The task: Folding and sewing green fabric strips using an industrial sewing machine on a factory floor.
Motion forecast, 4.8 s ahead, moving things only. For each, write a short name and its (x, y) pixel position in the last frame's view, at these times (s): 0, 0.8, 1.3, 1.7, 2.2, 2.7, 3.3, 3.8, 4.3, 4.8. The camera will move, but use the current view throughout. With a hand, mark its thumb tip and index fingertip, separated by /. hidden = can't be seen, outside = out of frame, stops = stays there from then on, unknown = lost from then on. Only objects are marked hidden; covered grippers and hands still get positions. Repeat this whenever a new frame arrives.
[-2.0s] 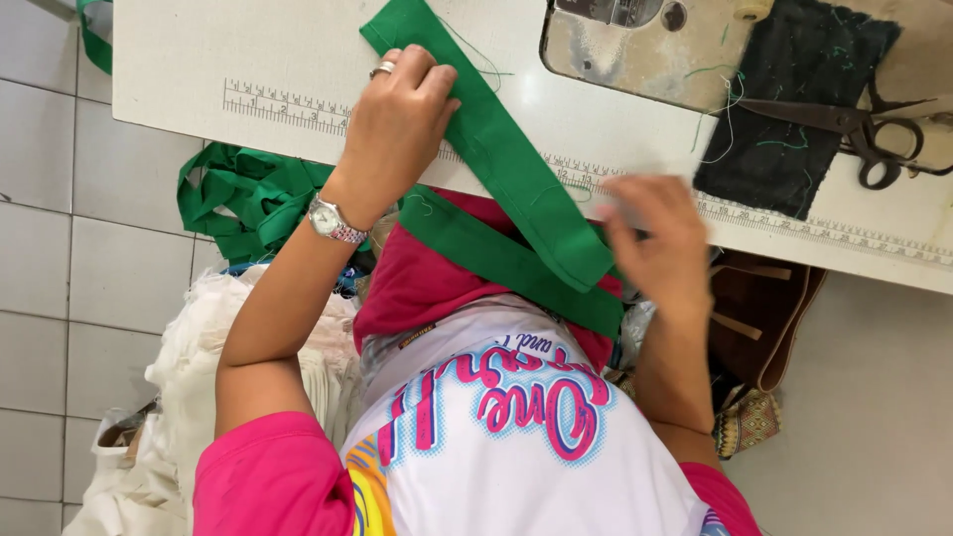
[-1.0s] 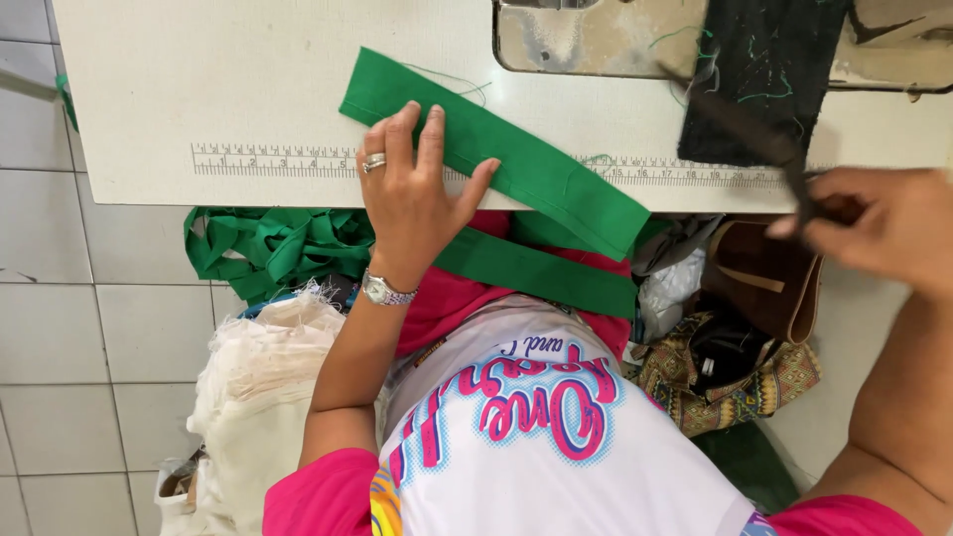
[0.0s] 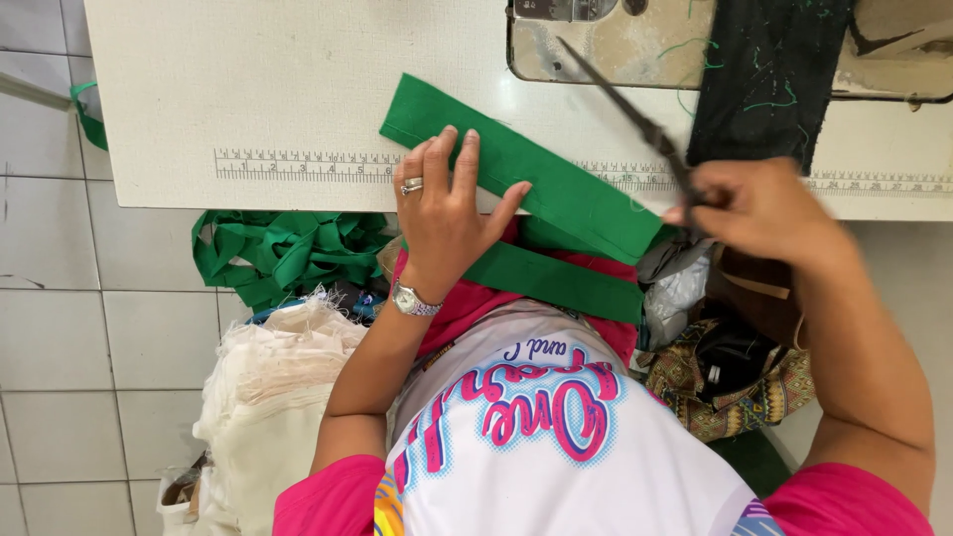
long green fabric strip: (533, 174) (540, 202) (554, 212) (541, 196) (531, 193) (513, 178) (501, 163) (508, 155) (512, 152) (504, 151)
large black scissors: (658, 141) (803, 74) stops
left hand: (528, 182)/(475, 139) (498, 156)/(505, 155) (480, 135)/(496, 146) (494, 114)/(489, 135) (496, 133)/(502, 124) (490, 178)/(493, 130) (477, 184)/(491, 129) (487, 128)/(479, 125) (488, 121)/(478, 125) (487, 118)/(473, 129)
right hand: (682, 216)/(692, 216) (549, 189)/(558, 165) (583, 110)/(579, 127) (559, 187)/(555, 162) (564, 184)/(540, 166) (501, 201)/(541, 171) (502, 195)/(519, 164) (526, 177)/(532, 175) (523, 163)/(531, 150) (516, 159)/(512, 143)

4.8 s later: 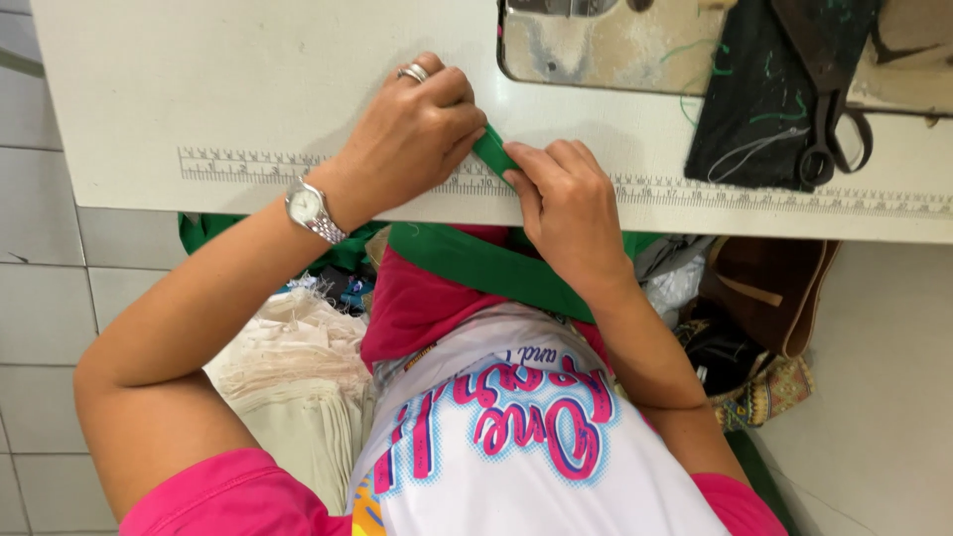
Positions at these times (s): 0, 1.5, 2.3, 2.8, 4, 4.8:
long green fabric strip: (499, 158) (549, 196) (586, 181) (586, 170) (517, 217) (559, 179)
left hand: (482, 121)/(467, 132) (565, 87)/(545, 73) (599, 4)/outside outside (503, 282)/(501, 269) (548, 277)/(556, 262)
right hand: (511, 169)/(507, 151) (613, 91)/(583, 56) (653, 32)/outside (637, 49)/outside (545, 219)/(547, 208) (555, 241)/(556, 239)

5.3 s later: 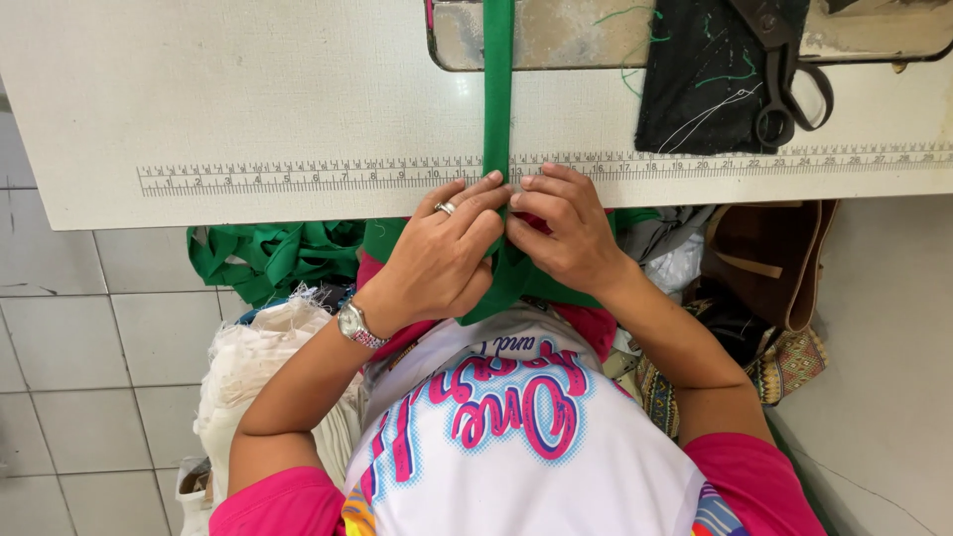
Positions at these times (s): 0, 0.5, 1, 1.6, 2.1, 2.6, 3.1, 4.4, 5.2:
long green fabric strip: (497, 161) (503, 162) (508, 148) (507, 139) (508, 152) (502, 147) (505, 141) (492, 214) (540, 158)
left hand: (488, 255)/(498, 235) (469, 252)/(480, 246) (487, 253)/(494, 245) (503, 249)/(507, 227) (476, 63)/(506, 29) (510, 47)/(522, 30) (489, 5)/(490, 30) (533, 120)/(545, 68) (517, 38)/(533, 18)
right hand: (508, 210)/(512, 213) (513, 216)/(506, 213) (502, 206)/(509, 211) (510, 211)/(511, 218) (521, 209)/(524, 227) (511, 205)/(516, 221) (510, 206)/(517, 224) (500, 213)/(493, 214) (524, 73)/(520, 92)

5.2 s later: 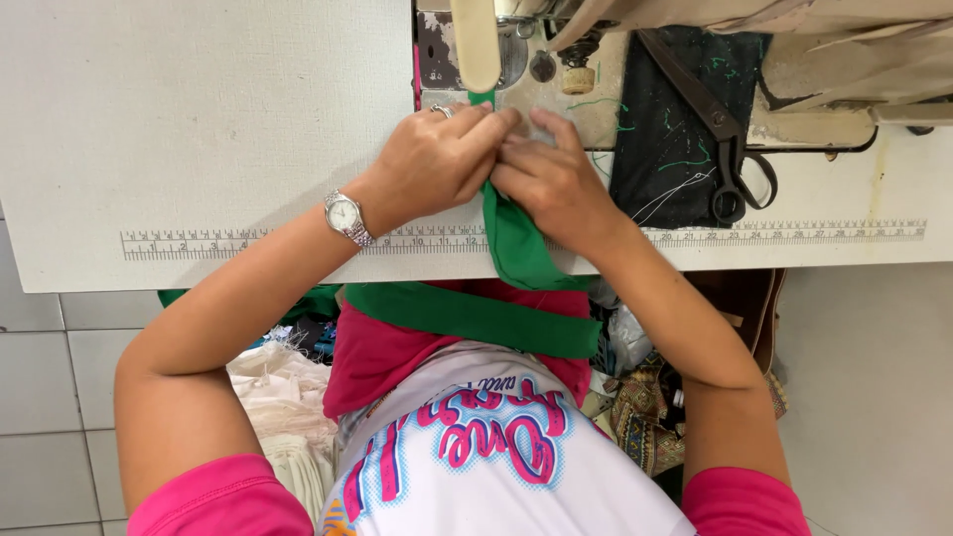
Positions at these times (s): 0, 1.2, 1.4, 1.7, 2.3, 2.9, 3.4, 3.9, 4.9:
long green fabric strip: (514, 238) (440, 279) (446, 282) (464, 259) (473, 232) (469, 272) (477, 239) (482, 219) (507, 211)
left hand: (493, 135)/(508, 118) (444, 337)/(435, 315) (456, 340)/(445, 315) (452, 324)/(443, 324) (460, 316)/(467, 299) (473, 256)/(468, 243) (460, 207)/(470, 199) (458, 209)/(474, 190) (450, 98)/(475, 73)
right hand: (500, 163)/(496, 178) (469, 276)/(467, 265) (458, 283)/(451, 283) (464, 292)/(465, 286) (474, 289)/(474, 286) (478, 290)/(473, 287) (492, 283)/(484, 282) (493, 263)/(493, 263) (489, 115)/(489, 119)

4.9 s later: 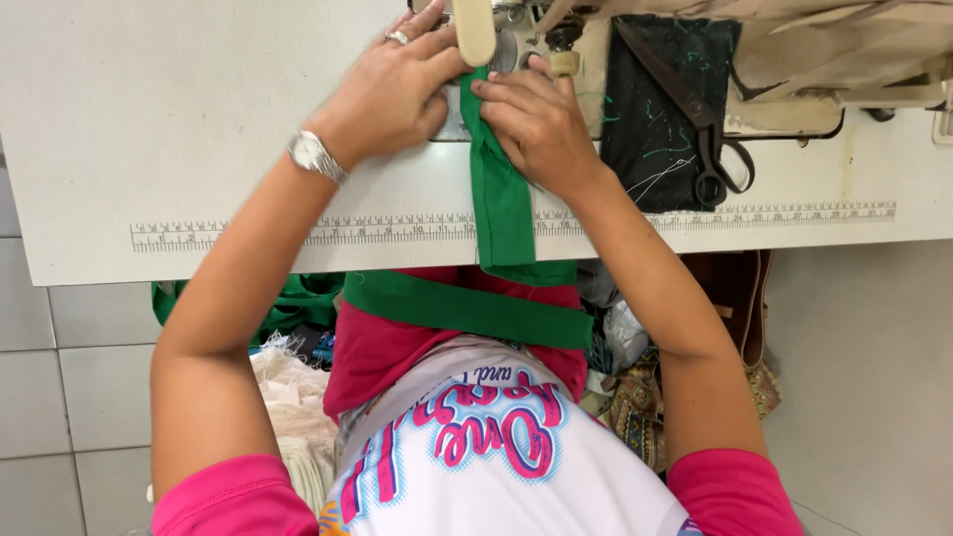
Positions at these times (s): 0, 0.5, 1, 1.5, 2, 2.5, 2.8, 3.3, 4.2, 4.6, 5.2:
long green fabric strip: (503, 201) (453, 247) (444, 286) (443, 292) (429, 301) (423, 294) (421, 297) (447, 287) (471, 241) (469, 238) (471, 226)
left hand: (447, 95)/(470, 71) (462, 340)/(460, 283) (449, 358)/(437, 309) (405, 333)/(424, 303) (428, 349)/(420, 311) (422, 351)/(414, 309) (427, 352)/(419, 310) (431, 342)/(425, 321) (458, 318)/(473, 306) (455, 316)/(461, 313) (456, 314)/(463, 304)
right hand: (484, 110)/(484, 115) (513, 121)/(505, 88) (488, 185)/(496, 184) (481, 278)/(471, 265) (423, 320)/(421, 293) (455, 321)/(457, 320) (430, 322)/(423, 324) (446, 295)/(452, 297) (473, 291)/(480, 296) (472, 286)/(477, 291) (470, 283)/(478, 290)

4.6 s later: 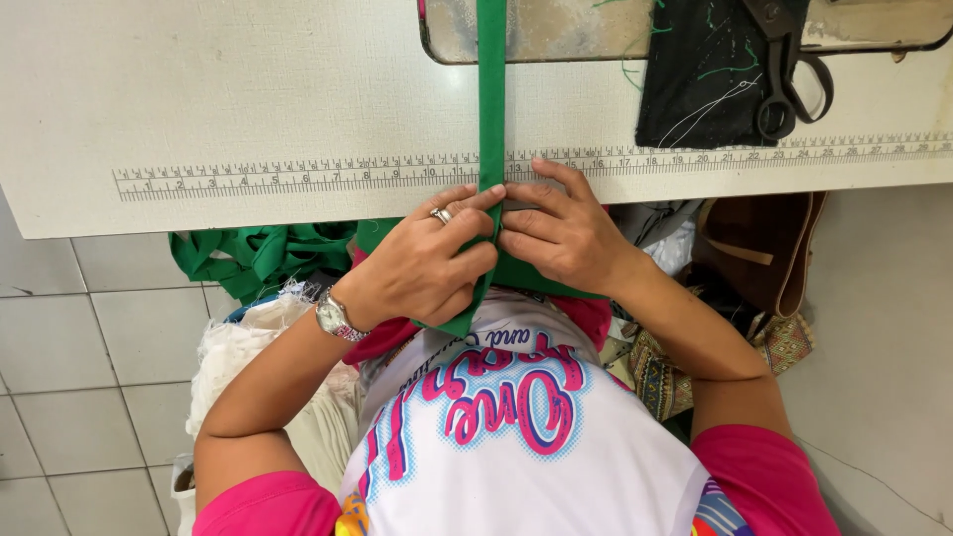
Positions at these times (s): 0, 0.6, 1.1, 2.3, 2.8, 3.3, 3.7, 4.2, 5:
long green fabric strip: (491, 176) (493, 161) (505, 170) (472, 135) (479, 136) (449, 231) (472, 222) (489, 193) (487, 164)
left hand: (476, 266)/(482, 263) (477, 263)/(485, 252) (497, 127)/(511, 114) outside (490, 159)/(483, 139) (459, 295)/(452, 249) (450, 277)/(444, 269) (471, 271)/(478, 262) (473, 255)/(489, 238)
right hand: (494, 232)/(500, 238) (492, 228)/(501, 236) (516, 228)/(512, 236) (511, 39)/(501, 35) (516, 38)/(506, 23) (472, 218)/(471, 212) (473, 232)/(473, 228) (499, 230)/(489, 226) (492, 220)/(495, 225)

